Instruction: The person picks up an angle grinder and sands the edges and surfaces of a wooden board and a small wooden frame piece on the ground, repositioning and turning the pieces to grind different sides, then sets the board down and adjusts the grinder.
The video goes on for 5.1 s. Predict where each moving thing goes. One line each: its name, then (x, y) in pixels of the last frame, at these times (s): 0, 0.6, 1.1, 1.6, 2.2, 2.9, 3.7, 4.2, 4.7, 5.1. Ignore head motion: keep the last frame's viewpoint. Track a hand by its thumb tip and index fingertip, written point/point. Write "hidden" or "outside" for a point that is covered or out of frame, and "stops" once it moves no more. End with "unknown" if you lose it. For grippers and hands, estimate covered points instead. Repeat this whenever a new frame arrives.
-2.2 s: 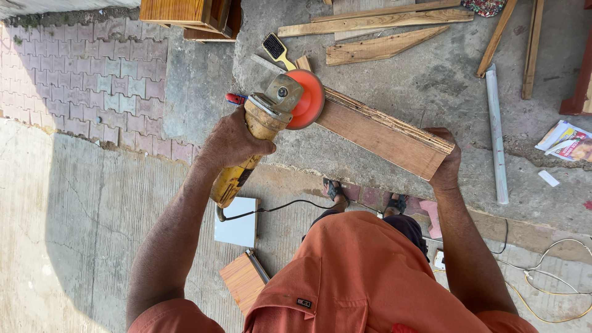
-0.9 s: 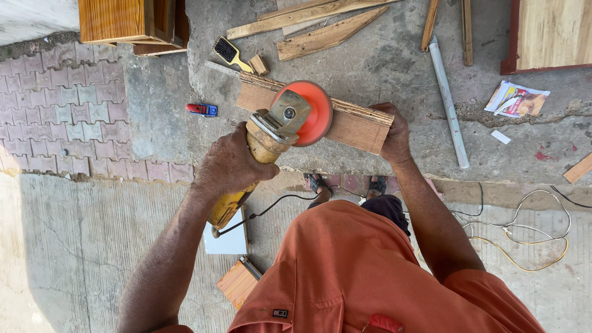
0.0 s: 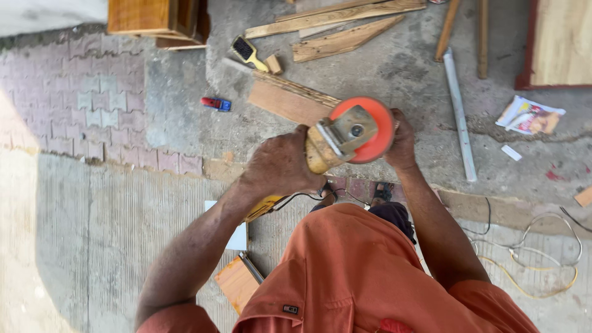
yellow angle grinder with orange disc: (320, 153) (265, 129) (229, 121) (275, 135) (240, 116) (210, 149) (218, 172) (235, 176) (244, 173) (242, 171)
plywood frame piece: (305, 106) (344, 122) (344, 119) (354, 127) (348, 122) (371, 107) (304, 139) (316, 142) (342, 132) (344, 132)
left hand: (322, 181)/(305, 142) (271, 156)/(250, 126) (243, 147)/(219, 118) (278, 164)/(257, 131) (249, 145)/(229, 118) (222, 156)/(212, 142) (224, 172)/(218, 162) (241, 176)/(236, 165) (248, 178)/(250, 165) (246, 177)/(249, 164)
right hand: (370, 132)/(378, 120) (378, 138)/(389, 122) (390, 132)/(396, 122) (378, 137)/(388, 124) (387, 134)/(394, 121) (439, 134)/(449, 108) (316, 161)/(301, 112) (326, 161)/(306, 111) (358, 148)/(343, 97) (355, 148)/(340, 97)

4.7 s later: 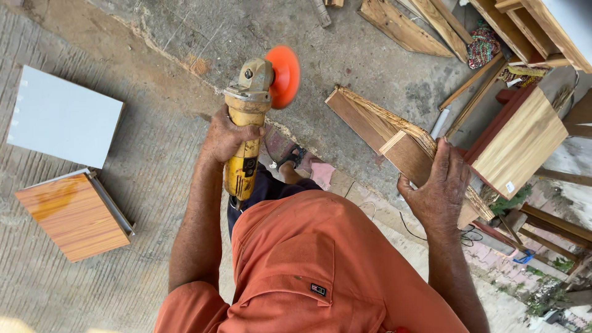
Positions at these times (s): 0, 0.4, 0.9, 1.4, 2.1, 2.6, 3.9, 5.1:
yellow angle grinder with orange disc: (247, 117) (245, 114) (243, 117) (223, 116) (157, 172) (141, 306) outside (45, 286)
plywood frame piece: (405, 155) (405, 157) (414, 138) (421, 149) (399, 118) (311, 163) (36, 295) (57, 232)
left hand: (259, 132)/(253, 107) (256, 129)/(254, 106) (254, 131)/(249, 109) (238, 128)/(234, 105) (162, 176)/(169, 157) (136, 311)/(140, 288) outside/(166, 325) (29, 299)/(33, 269)
right hand: (406, 176)/(443, 137) (397, 171)/(441, 137) (404, 154)/(451, 114) (439, 204)/(422, 184) (434, 162)/(430, 146) (361, 193)/(358, 170) outside/(2, 285) (117, 271)/(68, 280)

